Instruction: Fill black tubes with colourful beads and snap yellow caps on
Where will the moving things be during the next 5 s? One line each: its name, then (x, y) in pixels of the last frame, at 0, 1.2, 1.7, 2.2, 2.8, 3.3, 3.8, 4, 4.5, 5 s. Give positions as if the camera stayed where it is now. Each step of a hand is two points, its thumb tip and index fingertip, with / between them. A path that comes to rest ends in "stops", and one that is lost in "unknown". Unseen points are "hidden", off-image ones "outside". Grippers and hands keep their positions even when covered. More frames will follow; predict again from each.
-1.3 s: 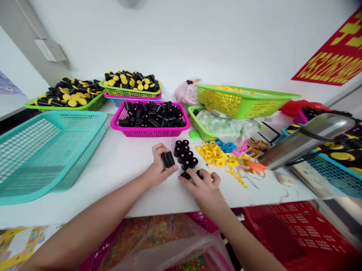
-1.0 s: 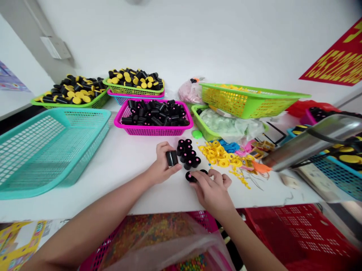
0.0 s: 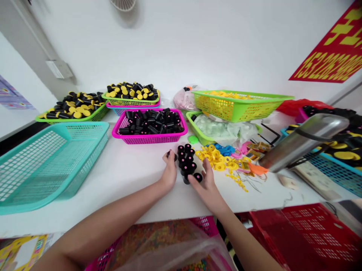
black tube with pink dot: (172, 156) (159, 153) (161, 153) (159, 154) (162, 159) (164, 162) (165, 166) (166, 165) (161, 153) (157, 151)
handful of black tubes: hidden hidden hidden hidden (165, 122) (111, 163) stops
black tube with pink dot: hidden hidden hidden hidden hidden hidden (121, 151) (125, 149) (171, 144) (167, 152)
left hand: (170, 150)/(171, 152) (167, 159)/(163, 150) (166, 154)/(167, 153) (164, 155)/(164, 153) (168, 160)/(168, 157) (172, 168)/(176, 154) (172, 167)/(175, 154) (172, 167)/(174, 155) (166, 157)/(163, 144) (152, 155)/(156, 144)
right hand: (190, 176)/(204, 159) (178, 129)/(178, 122) unknown

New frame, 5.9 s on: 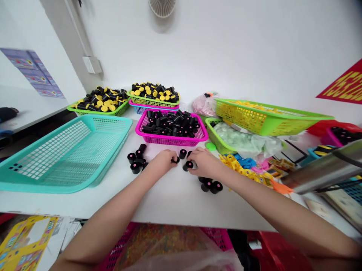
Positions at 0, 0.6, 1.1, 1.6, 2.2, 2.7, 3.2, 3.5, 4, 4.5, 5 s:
black tube with pink dot: (188, 166) (191, 155) (191, 154) (191, 154) (191, 154) (191, 154) (191, 154) (191, 154) (191, 154) hidden hidden
black tube with pink dot: hidden hidden hidden (132, 157) (133, 159) (134, 161) (182, 182) (187, 180) stops
black tube with pink dot: hidden hidden hidden (140, 160) (140, 160) (152, 154) (199, 182) (201, 182) (195, 178) stops
black tube with pink dot: (135, 168) (135, 168) (135, 168) (135, 168) (135, 168) (135, 168) (135, 168) (135, 168) (135, 168) (149, 178) (166, 190)
black tube with pink dot: (142, 148) (142, 148) (142, 148) (142, 148) (142, 148) (142, 148) (142, 148) (142, 148) (142, 148) (147, 145) (166, 153)
left hand: (174, 165)/(176, 161) (173, 155)/(170, 151) (144, 148)/(143, 142) (178, 173)/(180, 166) (147, 146)/(149, 143) (136, 156)/(138, 157) (183, 186)/(189, 181) (188, 186)/(190, 181) (175, 158)/(170, 158) (140, 170)/(139, 162) (162, 199)/(170, 193)
right hand: (190, 168)/(188, 164) (186, 157)/(189, 155) (145, 177)/(145, 161) (188, 175)/(184, 167) (161, 167)/(158, 161) (155, 159)/(149, 152) (199, 184)/(194, 182) (199, 185)/(193, 181) (205, 161)/(204, 161) (148, 150)/(145, 147) (165, 161)/(162, 152)

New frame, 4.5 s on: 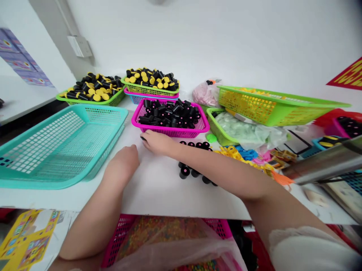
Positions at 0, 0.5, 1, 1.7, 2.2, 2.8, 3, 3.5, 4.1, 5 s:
black tube with pink dot: (148, 174) (164, 184) (181, 183) (187, 181) (187, 181) (187, 181) (187, 181) (187, 181) (187, 181) hidden
black tube with pink dot: (144, 138) (162, 146) (202, 182) (198, 180) (198, 180) hidden hidden hidden hidden hidden
handful of black tubes: hidden hidden hidden hidden hidden hidden hidden hidden (167, 118) (155, 151)
left hand: (137, 164)/(136, 156) (160, 193)/(169, 186) (179, 194)/(183, 174) (181, 153)/(175, 151) (165, 141)/(166, 138) (164, 139)/(164, 140) (164, 138)/(163, 139) (154, 131)/(149, 127) (150, 129)/(148, 124) (148, 127)/(155, 135)
right hand: (145, 142)/(142, 140) (162, 155)/(159, 145) (200, 187)/(200, 176) (218, 156)/(212, 148) (169, 116)/(175, 107) (167, 136)/(162, 118) (167, 136)/(161, 121) (162, 126)/(164, 121) (163, 126)/(165, 123) (141, 146)/(144, 142)

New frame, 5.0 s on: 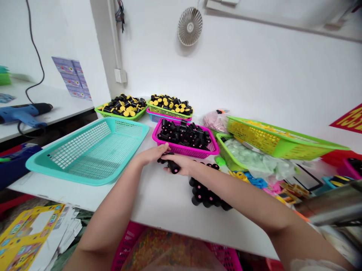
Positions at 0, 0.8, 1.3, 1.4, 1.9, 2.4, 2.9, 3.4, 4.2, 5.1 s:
black tube with pink dot: hidden (164, 186) (173, 175) (179, 165) (181, 160) (181, 160) hidden hidden hidden hidden
black tube with pink dot: hidden (177, 168) (186, 158) (187, 161) (187, 162) (187, 162) hidden hidden hidden hidden
black tube with pink dot: hidden hidden (149, 163) (149, 163) (149, 163) (149, 163) (149, 163) (160, 165) (176, 170) (184, 174)
black tube with pink dot: hidden hidden hidden hidden hidden hidden hidden (169, 162) (187, 168) (189, 175)
left hand: (169, 143)/(171, 150) (170, 189)/(168, 169) (173, 184)/(180, 176) (179, 171)/(185, 165) (180, 160)/(183, 157) (164, 156)/(168, 152) (180, 171)/(185, 158) (160, 161)/(158, 155) (172, 177)/(177, 167) (166, 158)/(169, 153)
right hand: (160, 158)/(162, 155) (171, 167)/(173, 155) (187, 163)/(181, 157) (187, 165)/(183, 163) (187, 160)/(184, 158) (171, 169)/(162, 167) (190, 172)/(186, 166) (175, 167)/(173, 161) (186, 173)/(183, 166) (186, 165)/(181, 167)

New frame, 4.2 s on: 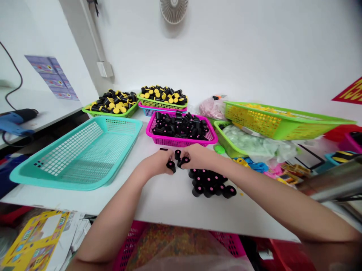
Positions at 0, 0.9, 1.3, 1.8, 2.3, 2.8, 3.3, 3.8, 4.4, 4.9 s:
black tube with pink dot: (171, 166) (179, 169) (179, 169) (179, 169) (179, 169) (179, 169) (179, 169) hidden hidden hidden
black tube with pink dot: (184, 161) (186, 168) (186, 168) (186, 168) (186, 168) (186, 168) (186, 168) hidden hidden hidden
handful of black tubes: hidden hidden hidden hidden hidden hidden (204, 119) (194, 127) (196, 123) (190, 126)
left hand: (170, 171)/(174, 161) (163, 153)/(166, 147) (170, 161)/(177, 151) (174, 149)/(175, 147) (167, 145)/(170, 145) (168, 143)/(169, 146) (167, 142)/(168, 146) (182, 147)/(178, 139) (182, 155)/(184, 144) (182, 156)/(185, 146)
right hand: (184, 166)/(180, 159) (184, 158)/(179, 160) (185, 152)/(182, 153) (191, 134)/(189, 134) (185, 145)/(186, 133) (181, 136)/(183, 135) (208, 114)/(205, 115) (200, 122)/(193, 118) (200, 112)/(197, 116) (192, 119)/(190, 121)

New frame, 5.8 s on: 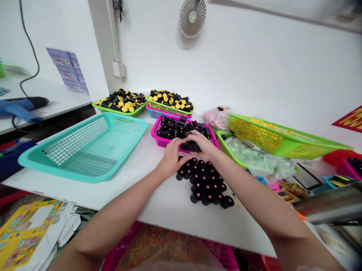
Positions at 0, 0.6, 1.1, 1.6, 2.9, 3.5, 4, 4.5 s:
handful of black tubes: (191, 146) (209, 170) (206, 181) (207, 188) (213, 180) (199, 194) (191, 197) hidden
black tube with pink dot: hidden hidden hidden (187, 196) (176, 192) stops
left hand: (191, 156)/(186, 143) (181, 189)/(186, 175) (191, 197)/(190, 174) (191, 200)/(196, 189) (185, 207)/(179, 182) (195, 211)/(183, 175) unknown
right hand: (186, 139)/(190, 135) (203, 176)/(201, 165) (197, 191)/(196, 176) (198, 188)/(196, 179) (203, 153)/(201, 165) (198, 201)/(193, 189) (189, 206)/(191, 203) outside

